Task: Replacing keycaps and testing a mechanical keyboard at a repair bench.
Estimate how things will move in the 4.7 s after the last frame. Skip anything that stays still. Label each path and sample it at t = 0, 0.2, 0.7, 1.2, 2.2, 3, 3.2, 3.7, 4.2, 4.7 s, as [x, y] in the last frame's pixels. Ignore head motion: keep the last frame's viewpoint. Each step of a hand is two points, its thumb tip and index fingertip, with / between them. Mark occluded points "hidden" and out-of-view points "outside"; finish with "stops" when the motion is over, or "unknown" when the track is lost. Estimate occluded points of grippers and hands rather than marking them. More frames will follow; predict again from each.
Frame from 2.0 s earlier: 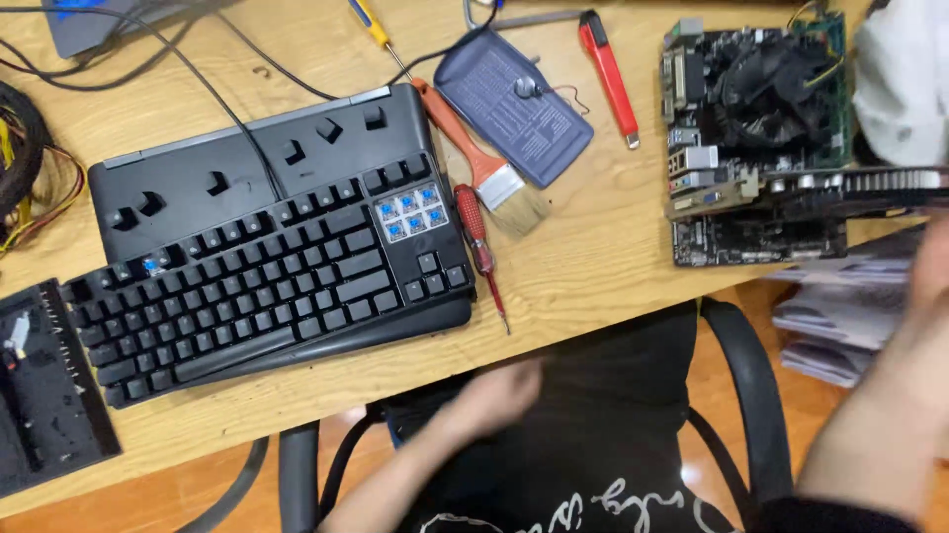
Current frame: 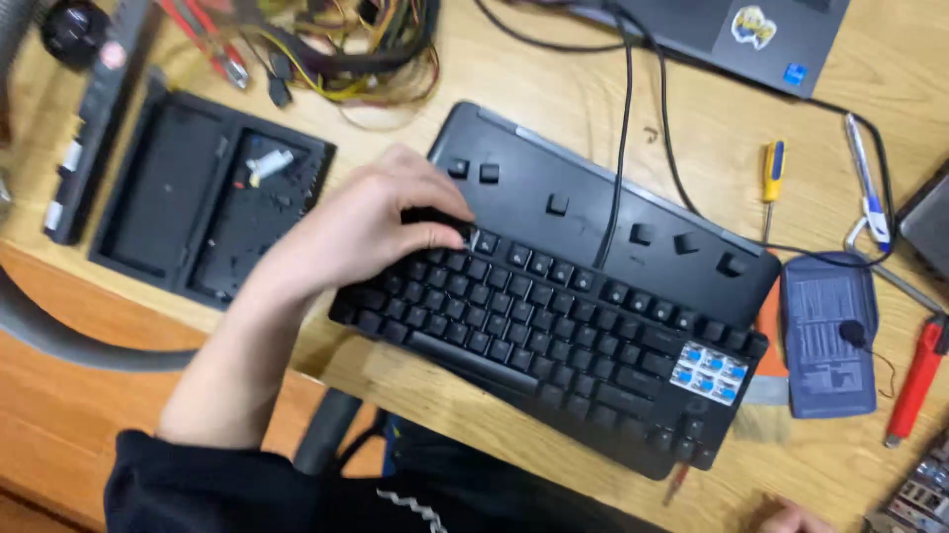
black keycap: [466, 234] [472, 221] [495, 217] [511, 211] [522, 207] stops
blue-grey calculator cover: [829, 335] [829, 335] [829, 335] [829, 335] [829, 335] [829, 335] [829, 335] [829, 335] [913, 296] [901, 310]
small round black buzzer with wires: [853, 333] [853, 333] [853, 333] [853, 333] [853, 333] [853, 333] [853, 333] [853, 333] [946, 301] [924, 328]
left hand: [463, 242]/[470, 212] [465, 235]/[476, 208] [493, 216]/[502, 201] [514, 205]/[520, 194] [477, 319]/[459, 245] [513, 345]/[522, 326] [536, 333]/[541, 317] [540, 329]/[544, 297] [521, 356]/[525, 338] [519, 327]/[525, 312]
right hand: [800, 516]/[793, 514] [796, 509]/[787, 510] [815, 526]/[807, 515] [808, 502]/[798, 506] [818, 511]/[808, 515] [804, 502]/[797, 510] [803, 499]/[795, 507] [800, 496]/[791, 499] outside [898, 349]/[912, 342]

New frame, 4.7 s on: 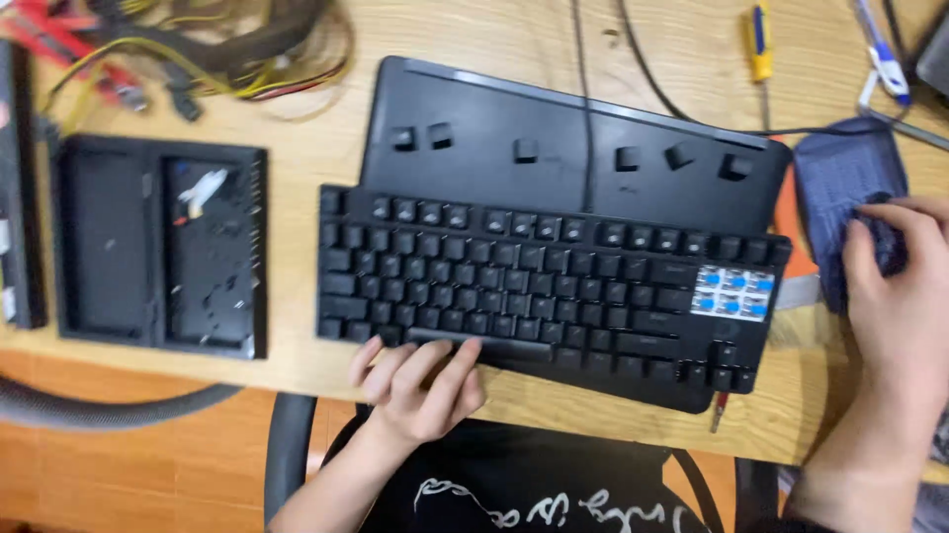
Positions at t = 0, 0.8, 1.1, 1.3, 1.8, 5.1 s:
black keyboard USB cable: [578, 37] [578, 37] [578, 37] [578, 37] [578, 37] outside
blue-grey calculator cover: [848, 200] [870, 167] stops
small round black buzzer with wires: [875, 212] [886, 183] stops
left hand: [469, 362]/[470, 345] [479, 379]/[476, 358] [490, 376]/[484, 359] [492, 381]/[488, 368] [455, 388]/[458, 381] outside
right hand: [855, 240]/[867, 230] [843, 238]/[849, 227] [784, 261]/[796, 244] [749, 290]/[758, 264] [740, 292]/[752, 262] outside

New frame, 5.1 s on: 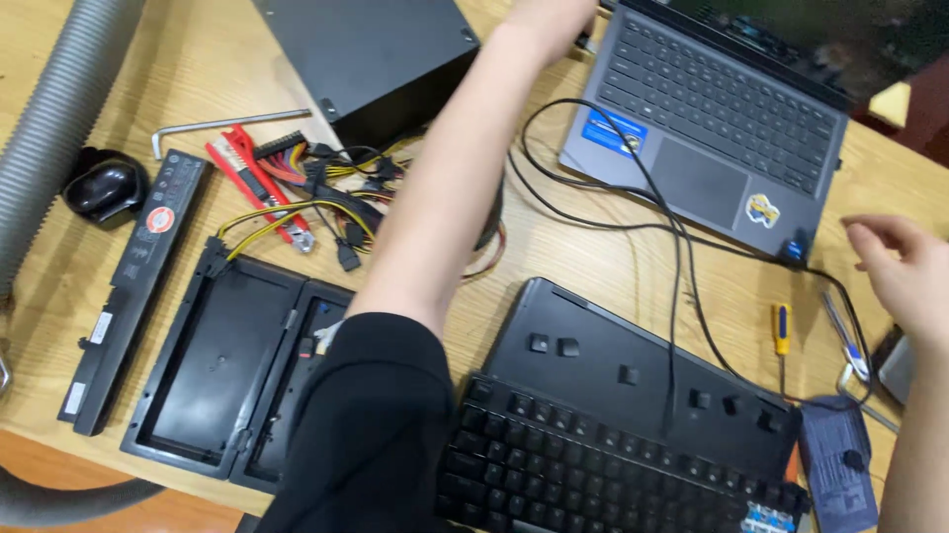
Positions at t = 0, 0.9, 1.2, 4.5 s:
black keyboard USB cable: [652, 190] [685, 171] [680, 181] [713, 161]
left hand: [595, 21]/[592, 22] [602, 8]/[605, 5] [603, 10]/[605, 6] outside
right hand: [856, 226]/[850, 224] [893, 166]/[896, 154] [899, 174]/[893, 159] outside

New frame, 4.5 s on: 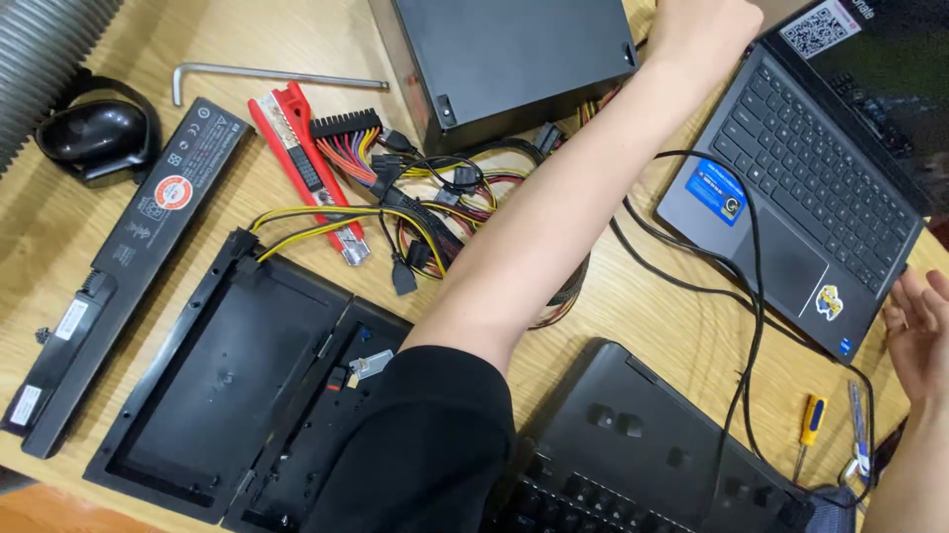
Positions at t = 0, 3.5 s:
black keyboard USB cable: [753, 222] [725, 227]
left hand: [728, 25]/[735, 16] outside/[802, 15]
right hand: [926, 295]/[930, 281] [894, 274]/[898, 252]

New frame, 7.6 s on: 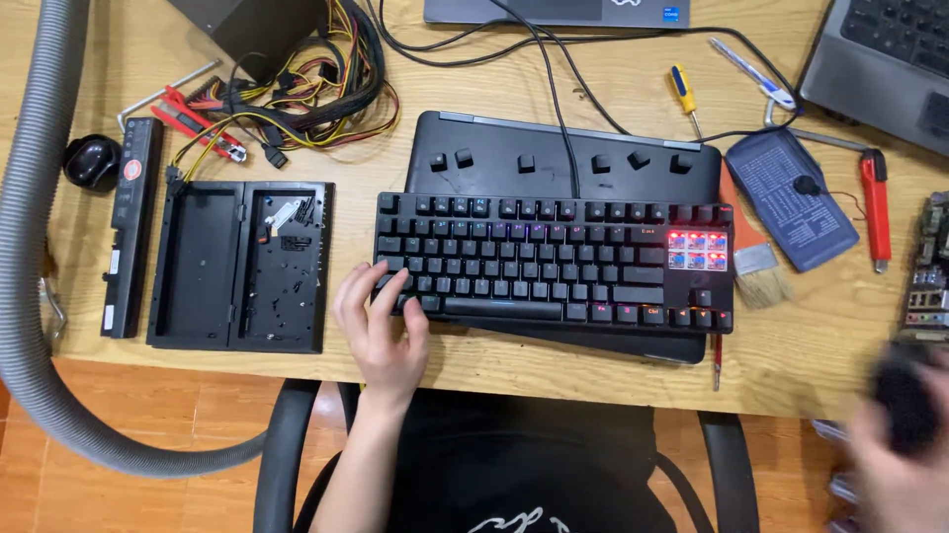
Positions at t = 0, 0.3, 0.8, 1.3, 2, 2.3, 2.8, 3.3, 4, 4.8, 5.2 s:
black wireless mouse: [904, 397] [814, 355] [820, 331] [810, 325] [824, 322] [823, 329] [821, 335] [823, 334] [801, 317] [799, 334] [799, 334]
left hand: [412, 297]/[402, 272] [419, 296]/[409, 271] [425, 295]/[416, 263] [421, 293]/[417, 265] [418, 288]/[416, 262] [418, 289]/[416, 262] [420, 290]/[417, 263] [421, 289]/[417, 262] [429, 297]/[425, 272] [458, 297]/[453, 270] [458, 296]/[449, 267]
right hand: [822, 386]/[866, 368] [793, 364]/[823, 347] [797, 342]/[826, 327] [785, 331]/[818, 310] [796, 329]/[830, 311] [796, 336]/[828, 317] [796, 340]/[826, 321] [796, 337]/[828, 321] [776, 324]/[802, 306] [554, 360]/[551, 322] [507, 310]/[518, 266]

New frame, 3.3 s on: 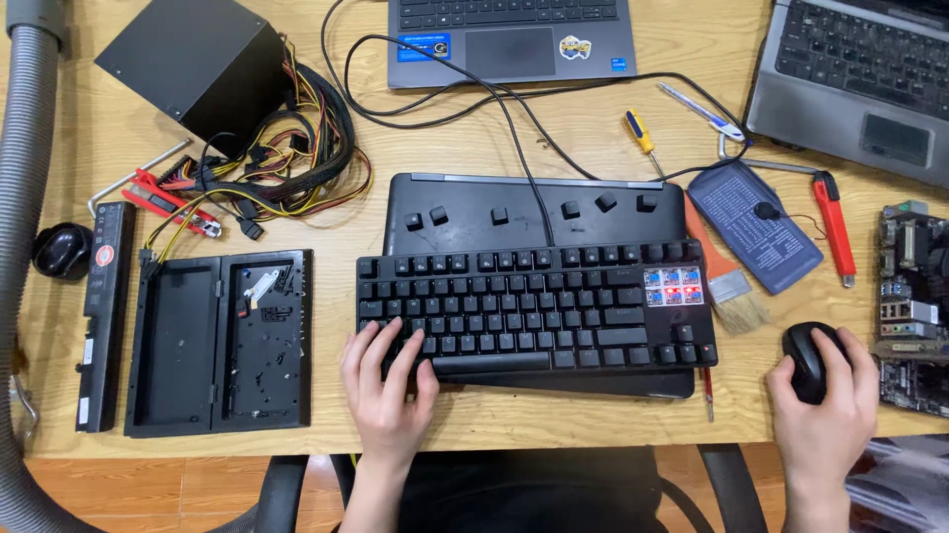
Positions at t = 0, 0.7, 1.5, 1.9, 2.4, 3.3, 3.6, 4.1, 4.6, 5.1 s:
black wireless mouse: [813, 360] [789, 344] [790, 366] stops
left hand: [422, 360]/[416, 334] [430, 368]/[425, 344] [460, 364]/[452, 338] [459, 363]/[449, 336] [459, 360]/[448, 337] [460, 363]/[448, 335] [460, 362]/[448, 335] [457, 362]/[445, 336] [459, 362]/[449, 334] [461, 367]/[452, 339]
right hand: [789, 363]/[815, 345] [768, 352]/[788, 332] [562, 416]/[554, 378] [509, 371]/[515, 328] [530, 368]/[538, 336] [517, 352]/[542, 302] [518, 368]/[520, 341] [553, 333]/[580, 286] [554, 339]/[583, 294] [529, 355]/[550, 310]

